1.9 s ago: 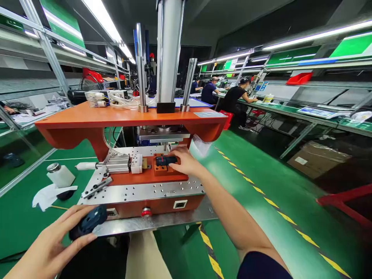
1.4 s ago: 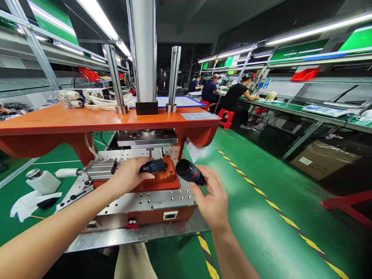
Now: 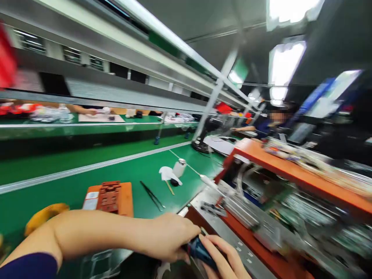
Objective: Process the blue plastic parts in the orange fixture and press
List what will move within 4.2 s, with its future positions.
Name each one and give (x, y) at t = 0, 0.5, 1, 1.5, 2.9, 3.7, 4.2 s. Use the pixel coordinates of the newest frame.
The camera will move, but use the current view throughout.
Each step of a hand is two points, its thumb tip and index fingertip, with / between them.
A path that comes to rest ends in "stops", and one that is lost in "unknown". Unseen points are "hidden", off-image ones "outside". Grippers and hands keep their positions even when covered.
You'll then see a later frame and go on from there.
blue plastic housing: (201, 250) (11, 162) outside outside stops
black tweezers: (152, 195) (151, 189) (148, 186) (149, 187) (145, 188) (148, 188) (154, 183)
yellow label strip roll: (46, 217) (46, 217) (46, 217) (27, 229) (20, 234) (51, 213) (51, 213)
left hand: (192, 262)/(199, 245) (33, 165)/(27, 162) (5, 167)/outside (45, 221)/(60, 205) (43, 210)/(46, 203) (115, 178)/(115, 185) (114, 178)/(113, 188)

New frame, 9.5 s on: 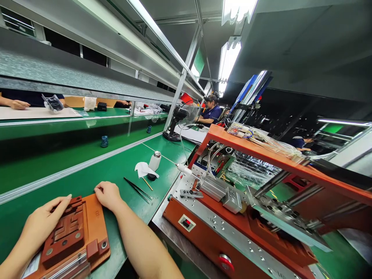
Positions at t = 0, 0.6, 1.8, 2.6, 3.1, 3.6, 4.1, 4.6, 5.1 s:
blue plastic housing: (105, 142) (105, 142) (105, 142) (105, 142) (105, 142) (105, 142) (105, 142) (105, 142) (45, 142)
left hand: (68, 199)/(70, 201) (69, 198)/(71, 201) (69, 197)/(71, 202) (71, 197)/(72, 201) (71, 197)/(72, 202) (72, 197)/(72, 202) (75, 196)/(78, 202) (75, 196)/(79, 203) (74, 195)/(76, 201)
right hand: (96, 190)/(94, 191) (96, 190)/(94, 191) (96, 190)/(94, 191) (96, 190)/(94, 191) (96, 189)/(94, 191) (96, 189)/(94, 190) (99, 189)/(96, 193) (91, 156)/(89, 152) (84, 151)/(80, 149)

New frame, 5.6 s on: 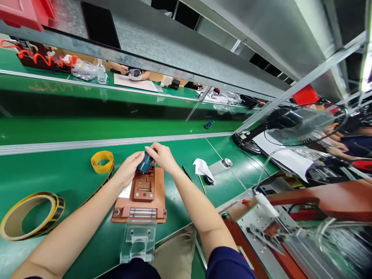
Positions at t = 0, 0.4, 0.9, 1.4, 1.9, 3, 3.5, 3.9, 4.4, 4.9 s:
blue plastic housing: (145, 162) (146, 167) (145, 179) stops
black tweezers: (187, 173) (187, 173) (187, 173) (187, 173) (188, 176) (169, 163) (140, 159) (162, 161) (171, 167) (171, 167)
yellow label strip roll: (78, 198) (78, 198) (78, 198) (78, 198) (78, 198) (72, 208) (72, 215) (66, 210) (74, 198) (74, 198)
clear hinged fixture lid: (138, 240) (138, 240) (140, 241) (148, 202) (147, 191) (144, 197) stops
small dark logo sticker: hidden hidden hidden hidden hidden (105, 169) (108, 177) (136, 176) (149, 182) (149, 183)
left hand: (147, 152)/(150, 154) (147, 156)/(148, 156) (119, 263)/(127, 251) (131, 209)/(139, 189) (138, 187)/(141, 179) (105, 169)/(99, 167) (106, 177)/(103, 177) (114, 164)/(102, 170) (126, 183)/(123, 176) (141, 220)/(150, 205)
right hand: (144, 146)/(150, 154) (143, 179)/(145, 154) (144, 189)/(146, 167) (164, 188)/(159, 179) (187, 185)/(189, 179) (158, 170)/(157, 166) (128, 167)/(130, 163) (151, 167)/(152, 166) (161, 173)/(161, 172) (160, 173)/(160, 173)

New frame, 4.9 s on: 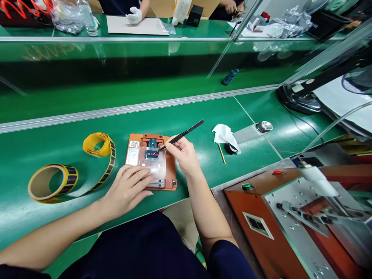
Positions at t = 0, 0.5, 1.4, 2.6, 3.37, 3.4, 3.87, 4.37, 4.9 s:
blue plastic housing: (152, 150) (152, 150) (152, 150) (152, 151) (164, 157) (165, 158) (154, 161) (152, 160) (191, 173)
black tweezers: (180, 136) (178, 136) (188, 146) (195, 154) stops
clear hinged fixture lid: (152, 167) (152, 167) (152, 204) (150, 206) (147, 210) stops
left hand: (148, 189)/(155, 176) (151, 186)/(157, 166) (145, 203)/(153, 214) (146, 229)/(152, 218) (161, 151)/(163, 136) (162, 152)/(164, 136) (154, 145)/(157, 143) (152, 145)/(154, 148) (193, 189)/(188, 167)
right hand: (166, 143)/(167, 143) (165, 143)/(167, 143) (192, 153)/(190, 146) (153, 152)/(155, 146) (162, 168)/(167, 165) (162, 168)/(168, 166) (164, 155)/(150, 165) unknown

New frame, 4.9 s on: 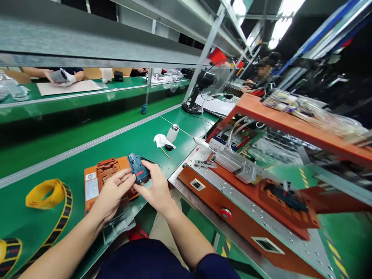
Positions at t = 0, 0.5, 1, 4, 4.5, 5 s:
blue plastic housing: (138, 168) (211, 178) (302, 203) hidden hidden hidden
black tweezers: (149, 162) (149, 162) (149, 162) (157, 153) (159, 156) (159, 158)
left hand: (136, 172)/(136, 166) (213, 183)/(206, 179) (296, 212)/(275, 192) unknown
right hand: (134, 181)/(141, 161) (191, 191)/(208, 170) (297, 209)/(298, 199) (159, 159)/(160, 158) (160, 162)/(160, 158) (160, 165)/(160, 158)

